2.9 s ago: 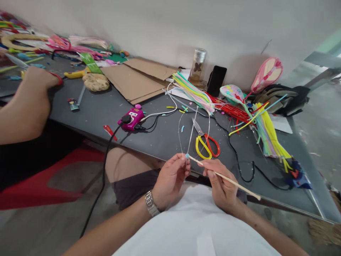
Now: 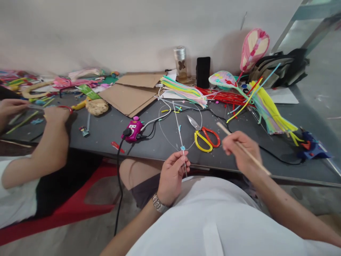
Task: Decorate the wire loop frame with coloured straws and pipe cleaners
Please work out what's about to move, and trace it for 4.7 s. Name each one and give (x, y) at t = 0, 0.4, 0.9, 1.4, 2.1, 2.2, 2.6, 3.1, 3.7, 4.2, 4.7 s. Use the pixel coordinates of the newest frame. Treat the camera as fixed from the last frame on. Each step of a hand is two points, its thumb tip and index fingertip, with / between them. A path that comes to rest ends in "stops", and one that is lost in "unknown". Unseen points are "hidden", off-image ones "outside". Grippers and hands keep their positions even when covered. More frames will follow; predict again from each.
wire loop frame: (178, 129) (179, 128) (181, 129) (186, 128) (178, 127) (177, 127) (174, 127) (177, 131) (175, 138) stops
wooden stick: (244, 149) (245, 149) (207, 159) (210, 159) (271, 146) (269, 145) (330, 145) outside (271, 150) (271, 156) (278, 149)
left hand: (187, 156)/(186, 154) (189, 156)/(188, 153) (191, 157)/(190, 154) (192, 157)/(191, 154) (185, 155)/(185, 151) (185, 155)/(184, 151) (187, 156)/(184, 151) (186, 157)/(183, 152) (185, 156)/(182, 162) (224, 159)/(221, 163) (162, 171)/(156, 164)
right hand: (226, 141)/(227, 148) (227, 142)/(227, 141) (189, 159)/(189, 158) (191, 157)/(194, 161) (249, 134)/(249, 143) (247, 135)/(249, 139) (296, 136)/(307, 141) (302, 142)/(314, 141) (247, 147)/(252, 146) (244, 148)/(246, 150) (250, 147)/(254, 146)

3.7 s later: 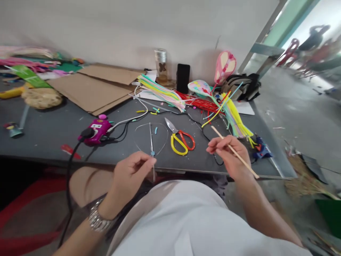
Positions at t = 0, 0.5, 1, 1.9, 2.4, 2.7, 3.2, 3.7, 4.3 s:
wooden stick: (234, 151) (234, 157) (240, 151) (224, 163) (243, 153) (233, 153) (176, 139) (172, 144) (171, 143)
left hand: (159, 160)/(156, 165) (197, 161)/(194, 165) (131, 177)/(125, 169) (150, 158)/(147, 163) unknown
right hand: (217, 150)/(221, 149) (214, 150)/(216, 152) (220, 149)/(223, 148) (208, 165)/(208, 167) (227, 140)/(221, 143) (220, 143)/(218, 141) (163, 144)/(160, 147) (159, 149)/(154, 151) (159, 148)/(155, 151)

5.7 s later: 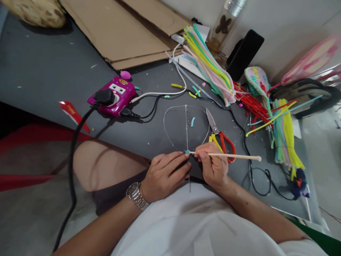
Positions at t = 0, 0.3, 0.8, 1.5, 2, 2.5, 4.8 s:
wire loop frame: (187, 134) (187, 134) (187, 134) (187, 134) (187, 134) (187, 135) (191, 139)
wooden stick: (225, 155) (228, 157) (226, 158) (224, 160) (228, 161) (224, 162) (316, 211)
left hand: (187, 173)/(190, 166) (187, 173)/(190, 166) (187, 173)/(190, 166) (187, 173)/(190, 166) (186, 174)/(191, 166) (187, 173)/(191, 166) (200, 181)/(191, 176)
right hand: (202, 153)/(196, 158) (204, 153)/(197, 158) (203, 153)/(196, 157) (202, 155)/(194, 160) (203, 156)/(195, 159) (202, 156)/(194, 159) (304, 192)/(294, 182)

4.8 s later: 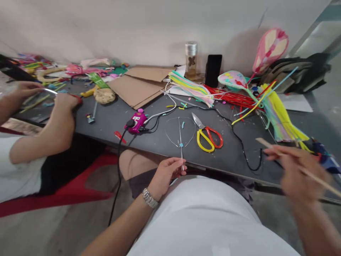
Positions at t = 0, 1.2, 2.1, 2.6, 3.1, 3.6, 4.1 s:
wire loop frame: (180, 135) (178, 134) (176, 122) (190, 122) (198, 123) (200, 124) (197, 123)
wooden stick: (299, 168) (197, 163) (217, 155) (233, 165) (208, 151) (209, 152) (209, 156)
left hand: (186, 160)/(186, 162) (182, 158)/(184, 160) (178, 156)/(180, 156) (189, 163)/(188, 161) (190, 165)/(192, 163) (195, 164)/(198, 160) (197, 161)/(201, 167)
right hand: (281, 153)/(274, 148) (192, 159)/(185, 155) (211, 152)/(206, 150) (220, 158)/(212, 154) (197, 146)/(194, 144) (200, 147)/(197, 147) (201, 153)/(195, 150)

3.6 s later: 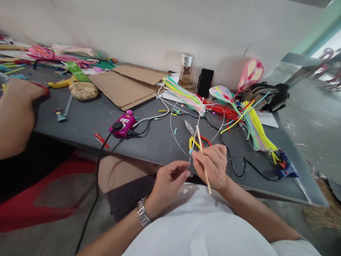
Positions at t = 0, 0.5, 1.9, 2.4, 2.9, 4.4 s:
wire loop frame: (196, 132) (193, 131) (183, 130) (187, 133) (191, 136) (202, 129)
wooden stick: (204, 160) (204, 164) (295, 158) (290, 141) hidden (280, 139)
left hand: (189, 172)/(191, 167) (192, 169)/(196, 175) (189, 169)/(187, 166) (193, 169)/(187, 167) (195, 167)/(191, 167) (207, 109)/(206, 110)
right hand: (196, 155)/(194, 155) (197, 161)/(193, 158) (295, 160)/(289, 153) (293, 142)/(286, 140) (272, 129)/(273, 132) (203, 113)/(206, 109)

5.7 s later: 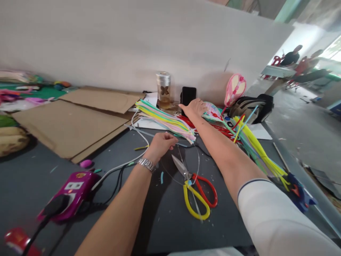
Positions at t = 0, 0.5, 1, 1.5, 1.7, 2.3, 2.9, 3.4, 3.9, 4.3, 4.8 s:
wire loop frame: (183, 164) (182, 164) (184, 167) (188, 171) (190, 173) (191, 173) stops
yellow pipe cleaner: (239, 129) (239, 129) (239, 129) (232, 140) (232, 141) (241, 141) (224, 144) (225, 147) (225, 151) (218, 155) (227, 159)
left hand: (180, 141)/(176, 144) (179, 139)/(176, 143) (180, 139)/(176, 143) (187, 144)/(183, 147) (189, 145)/(185, 148) (192, 144)/(188, 146) (187, 131)/(189, 143) (191, 137)/(189, 144) (189, 136)/(190, 143) (192, 138)/(189, 144) (192, 140)/(189, 145)
right hand: (182, 106)/(195, 101) (182, 106)/(195, 101) (183, 106)/(196, 102) (228, 144)/(223, 145) (230, 146)/(225, 148) (221, 142)/(218, 143) (207, 145)/(209, 149) (196, 146)/(197, 147) (198, 140)/(198, 143) (200, 146)/(198, 149) (200, 142)/(202, 146)

